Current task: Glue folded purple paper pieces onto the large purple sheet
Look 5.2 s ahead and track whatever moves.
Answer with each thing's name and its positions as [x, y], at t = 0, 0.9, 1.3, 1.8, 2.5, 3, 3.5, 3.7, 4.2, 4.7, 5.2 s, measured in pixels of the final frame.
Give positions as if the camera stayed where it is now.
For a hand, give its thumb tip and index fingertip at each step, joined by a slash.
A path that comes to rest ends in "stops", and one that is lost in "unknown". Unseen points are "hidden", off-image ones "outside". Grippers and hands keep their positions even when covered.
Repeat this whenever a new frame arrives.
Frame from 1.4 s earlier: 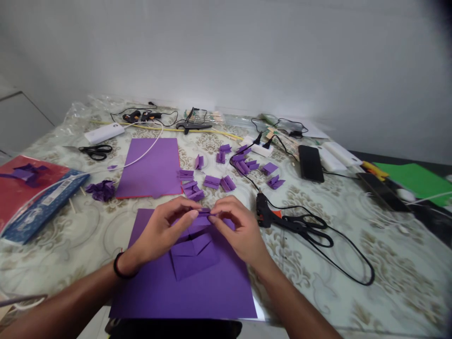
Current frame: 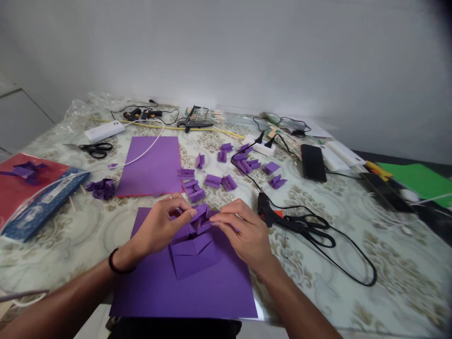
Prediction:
folded purple paper piece: [203, 218] [205, 217] [210, 216] [205, 214] [204, 213] [224, 198] [216, 195] stops
folded purple paper piece: [200, 161] [200, 161] [200, 161] [200, 161] [200, 161] [200, 161] [200, 161] [196, 162] [182, 198] [191, 204] [201, 167]
left hand: [197, 210]/[192, 223] [200, 220]/[203, 221] [204, 228]/[209, 226] [201, 221]/[202, 214] [197, 215]/[195, 216] [198, 216]/[198, 213] [197, 218]/[197, 227] [193, 211]/[195, 216] [186, 202]/[187, 193] [193, 208]/[193, 200] [193, 212]/[195, 220]
right hand: [215, 218]/[208, 221] [217, 217]/[210, 219] [218, 218]/[216, 216] [210, 217]/[213, 208] [206, 215]/[209, 219] [224, 201]/[230, 194] [208, 160]/[209, 162] [195, 155]/[198, 153] [194, 202]/[188, 199] [200, 204]/[195, 209] [194, 165]/[192, 166]

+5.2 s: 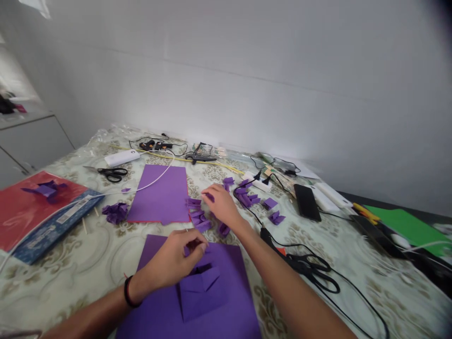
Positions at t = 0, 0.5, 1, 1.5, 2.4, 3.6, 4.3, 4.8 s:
folded purple paper piece: [193, 203] [193, 220] [205, 240] [209, 247] [197, 225] [208, 199] stops
folded purple paper piece: [225, 189] [225, 189] [225, 189] [225, 189] [225, 189] [234, 200] [223, 244] [222, 255]
left hand: [205, 242]/[206, 252] [194, 225]/[190, 210] [202, 243]/[207, 231] [204, 244]/[208, 239] [198, 228]/[197, 217] [197, 231]/[200, 228] [226, 254]/[225, 231] [217, 256]/[219, 249]
right hand: [203, 195]/[201, 196] [195, 219]/[195, 224] [212, 240]/[211, 243] [216, 250]/[219, 251] [200, 230]/[198, 228] [233, 205]/[237, 207] [227, 245]/[224, 237] [223, 257]/[224, 255]

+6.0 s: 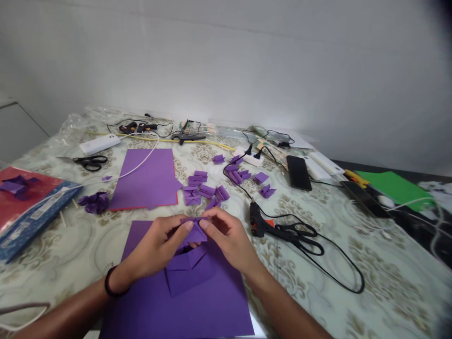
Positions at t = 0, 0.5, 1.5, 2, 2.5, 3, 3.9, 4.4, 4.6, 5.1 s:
black hot glue gun: [261, 223] [261, 223] [261, 223] [262, 221] [252, 225] [235, 233] [230, 236] [232, 234] stops
folded purple paper piece: [196, 231] [195, 228] [197, 227] [189, 226] [188, 219] [189, 217] [188, 217] stops
left hand: [194, 223]/[199, 239] [193, 220]/[193, 225] [194, 231]/[200, 214] [195, 233]/[201, 216] [194, 232]/[197, 212] [194, 232]/[199, 210] [193, 232]/[198, 210] [192, 229]/[197, 209] stops
right hand: [199, 221]/[201, 224] [199, 221]/[204, 219] [227, 211]/[223, 211] [268, 230]/[263, 216] unknown

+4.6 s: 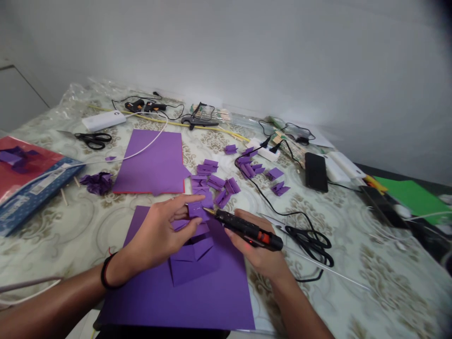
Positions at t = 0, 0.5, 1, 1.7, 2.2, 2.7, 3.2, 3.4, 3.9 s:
black hot glue gun: [248, 231] [250, 229] [247, 227] [246, 215] [264, 203] [269, 208] stops
folded purple paper piece: [201, 207] [200, 206] [198, 204] [198, 202] [205, 215] [214, 230] [214, 232] [217, 231] [213, 229]
right hand: [226, 226]/[240, 243] [227, 224]/[247, 239] [226, 222]/[244, 239] [237, 216]/[244, 222] [261, 208]/[259, 198] [232, 235]/[225, 217] [236, 236]/[226, 228] [236, 235]/[224, 230] [214, 229]/[217, 227]

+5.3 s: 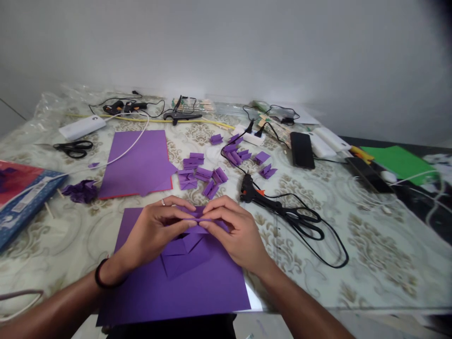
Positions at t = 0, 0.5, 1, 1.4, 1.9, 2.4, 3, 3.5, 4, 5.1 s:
black hot glue gun: [252, 193] [252, 193] [252, 193] [252, 193] [252, 193] [252, 193] [252, 193] [251, 191] [259, 186] [227, 216]
folded purple paper piece: [198, 218] [194, 219] [195, 210] [192, 215] [197, 220] [196, 223] [199, 226] [195, 218] [190, 215] [191, 210]
left hand: [196, 221]/[198, 223] [193, 218]/[192, 223] [198, 224]/[196, 207] [193, 221]/[194, 214] [191, 216]/[185, 225] [197, 223]/[198, 217] [193, 225]/[201, 223] [191, 218]/[197, 205] [185, 208]/[193, 209] [192, 219]/[197, 204]
right hand: [201, 219]/[199, 223] [199, 220]/[200, 222] [200, 215]/[202, 216] [202, 218]/[196, 217] [199, 223]/[196, 215] [206, 217]/[197, 220] [206, 211]/[207, 223] [259, 194]/[255, 185] [259, 195]/[262, 185] [209, 220]/[223, 228]

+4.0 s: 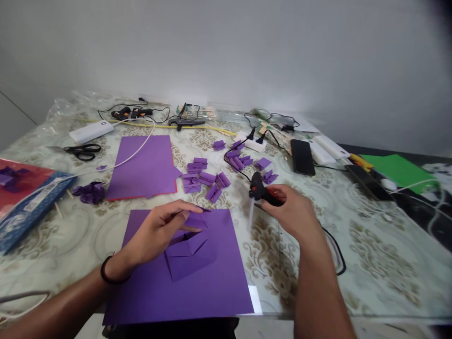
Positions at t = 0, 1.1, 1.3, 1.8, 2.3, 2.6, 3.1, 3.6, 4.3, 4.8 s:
black hot glue gun: [262, 191] [232, 219] [231, 219] [231, 219] [233, 218] [235, 215] [235, 214] [227, 221] [263, 193] [261, 196]
folded purple paper piece: [197, 217] [197, 213] [196, 213] [196, 212] [194, 210] [192, 209] [191, 207] [189, 211] [194, 206] [200, 214]
left hand: [192, 210]/[200, 212] [198, 221]/[203, 207] [198, 221]/[203, 206] [198, 221]/[202, 206] [195, 218]/[200, 202] [193, 216]/[197, 200] [190, 215]/[196, 201] [189, 215]/[196, 201] [193, 208]/[196, 194] [196, 213]/[200, 208]
right hand: [262, 200]/[264, 191] [214, 223]/[227, 231] [214, 222]/[228, 232] [215, 222]/[229, 232] [217, 219]/[233, 230] [218, 217]/[236, 227] [219, 215]/[236, 226] [222, 220]/[233, 230] [261, 200]/[262, 193] [225, 210]/[214, 204]

